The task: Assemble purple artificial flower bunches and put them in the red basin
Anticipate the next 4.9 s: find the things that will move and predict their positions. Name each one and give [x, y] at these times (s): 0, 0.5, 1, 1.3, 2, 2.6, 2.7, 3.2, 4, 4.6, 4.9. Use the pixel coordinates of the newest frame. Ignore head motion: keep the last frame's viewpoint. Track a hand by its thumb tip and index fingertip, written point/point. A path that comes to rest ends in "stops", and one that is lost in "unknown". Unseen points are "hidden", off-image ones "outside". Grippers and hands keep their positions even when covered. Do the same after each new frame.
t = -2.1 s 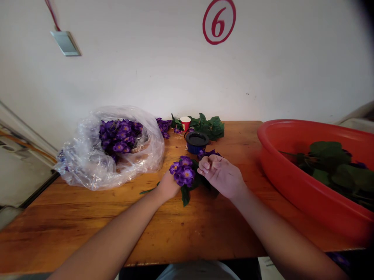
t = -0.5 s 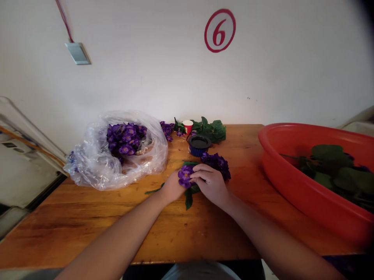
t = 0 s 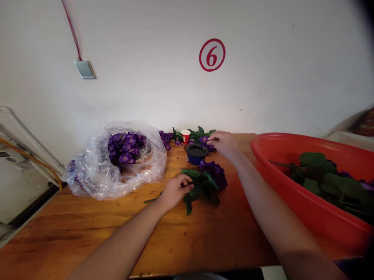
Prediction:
purple flower head: [206, 143] [201, 149] [200, 147] [200, 146] [201, 144] [207, 171] [207, 171] [208, 171] [207, 172] [210, 178] [208, 179]
left hand: [194, 187]/[192, 184] [194, 187]/[194, 188] [194, 187]/[194, 188] [194, 186]/[194, 188] [194, 184]/[192, 187] [196, 186]/[193, 189] [196, 186]/[194, 189] [195, 185]/[194, 188] [195, 187]/[195, 190] stops
right hand: [208, 141]/[208, 143] [203, 146]/[202, 148] [202, 145]/[201, 146] [201, 145]/[201, 145] [202, 142]/[203, 142] [212, 172]/[212, 172] [211, 173]/[212, 172] [213, 172]/[214, 172] [208, 181]/[207, 165] [204, 183]/[206, 184] [204, 183]/[208, 188]

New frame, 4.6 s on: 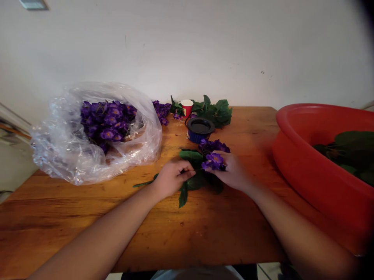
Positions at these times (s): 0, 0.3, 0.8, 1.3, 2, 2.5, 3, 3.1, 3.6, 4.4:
leafy artificial flower bunch: [200, 171] [199, 171] [200, 169] [198, 170] [197, 152] [179, 134] [179, 121] [189, 118] [183, 117] [166, 121]
purple flower head: [214, 161] [211, 163] [211, 162] [209, 163] [203, 138] [158, 109] [153, 107] hidden hidden hidden
left hand: [195, 173]/[192, 177] [193, 172]/[191, 177] [187, 175]/[192, 178] [192, 174]/[191, 179] [187, 158]/[184, 161] [173, 141]/[170, 153] [168, 144]/[173, 147] [163, 144]/[166, 145] [128, 144]/[131, 147] [134, 135]/[116, 127]
right hand: [205, 168]/[208, 168] [206, 168]/[211, 174] [205, 169]/[204, 168] [204, 169]/[200, 166] [240, 144]/[239, 135] [204, 177]/[194, 184] [190, 185]/[189, 187] [195, 177]/[195, 180] [204, 166]/[200, 167] [199, 174]/[196, 174]

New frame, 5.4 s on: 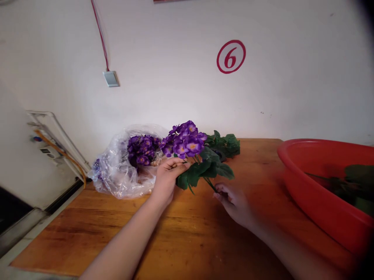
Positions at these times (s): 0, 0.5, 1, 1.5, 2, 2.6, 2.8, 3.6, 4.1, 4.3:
leafy artificial flower bunch: [192, 157] [197, 161] [204, 164] [204, 165] [201, 163] [201, 167] [204, 166] [203, 172] [204, 166] [199, 164]
left hand: [190, 165]/[186, 162] [192, 170]/[190, 169] [204, 180]/[201, 177] [207, 184]/[204, 184] [205, 181]/[202, 188] [199, 181]/[198, 181] [202, 186]/[198, 188] [210, 189]/[207, 193] [208, 181]/[204, 187] [203, 178]/[205, 181]
right hand: [217, 193]/[216, 194] [219, 192]/[222, 199] [221, 189]/[224, 197] [219, 193]/[222, 202] [218, 191]/[221, 197] [213, 193]/[217, 199] [213, 193]/[217, 202] [216, 196]/[224, 207] [216, 193]/[219, 201] [216, 196]/[216, 206]

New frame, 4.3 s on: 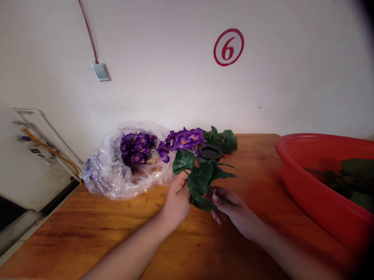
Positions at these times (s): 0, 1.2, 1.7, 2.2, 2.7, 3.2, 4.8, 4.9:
leafy artificial flower bunch: [195, 163] [211, 200] [210, 210] [204, 218] [207, 200] [205, 208] hidden [209, 199]
purple flower head: hidden hidden hidden [133, 157] [201, 160] [195, 184] [200, 183] [210, 172]
left hand: [199, 178]/[202, 181] [205, 204]/[205, 202] [205, 192]/[208, 186] [204, 204]/[212, 196] [201, 196]/[196, 200] [202, 189]/[203, 191] unknown
right hand: [212, 196]/[213, 205] [224, 179]/[225, 185] [152, 182]/[149, 177] [137, 158]/[135, 161] [211, 160]/[206, 159] [205, 189]/[199, 192] [214, 179]/[204, 181] [221, 172]/[212, 171]

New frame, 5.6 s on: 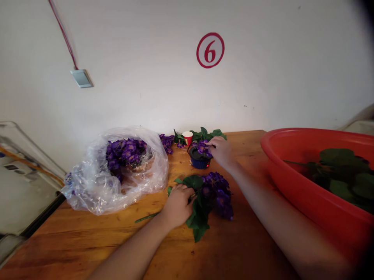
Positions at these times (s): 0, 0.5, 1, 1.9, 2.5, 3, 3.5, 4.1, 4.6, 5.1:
purple flower head: [203, 149] [202, 151] [202, 151] [209, 174] stops
left hand: [195, 198]/[192, 204] [196, 198]/[193, 204] [196, 197]/[191, 203] [204, 205]/[190, 203] [205, 203]/[190, 202] [204, 203]/[190, 202] stops
right hand: [210, 146]/[204, 147] [209, 148]/[203, 148] [206, 147]/[203, 148] [212, 172]/[215, 175] [211, 174]/[214, 176] [211, 174]/[214, 177] [209, 175]/[213, 179] [212, 174]/[218, 177] stops

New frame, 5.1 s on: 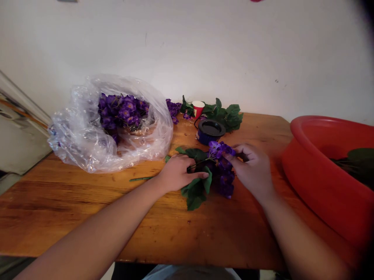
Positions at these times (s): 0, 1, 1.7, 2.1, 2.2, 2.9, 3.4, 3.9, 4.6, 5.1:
purple flower head: [220, 151] [220, 151] [220, 154] [217, 153] [217, 154] [215, 156] [215, 156] [214, 157] [212, 157] [211, 160]
left hand: [209, 176]/[192, 174] [208, 177]/[192, 174] [203, 169]/[192, 175] [201, 166]/[192, 174] [200, 165]/[192, 174] [201, 166]/[190, 175] [200, 166]/[190, 175] [200, 166]/[190, 175] [199, 167]/[190, 175] [193, 170]/[194, 177]
right hand: [224, 151]/[230, 158] [224, 152]/[228, 157] [227, 157]/[224, 142] [217, 166]/[210, 157] [216, 165]/[209, 159] [217, 163]/[213, 165] [217, 162]/[213, 165] [216, 163]/[212, 164] [214, 164]/[211, 165] [211, 166]/[211, 171]

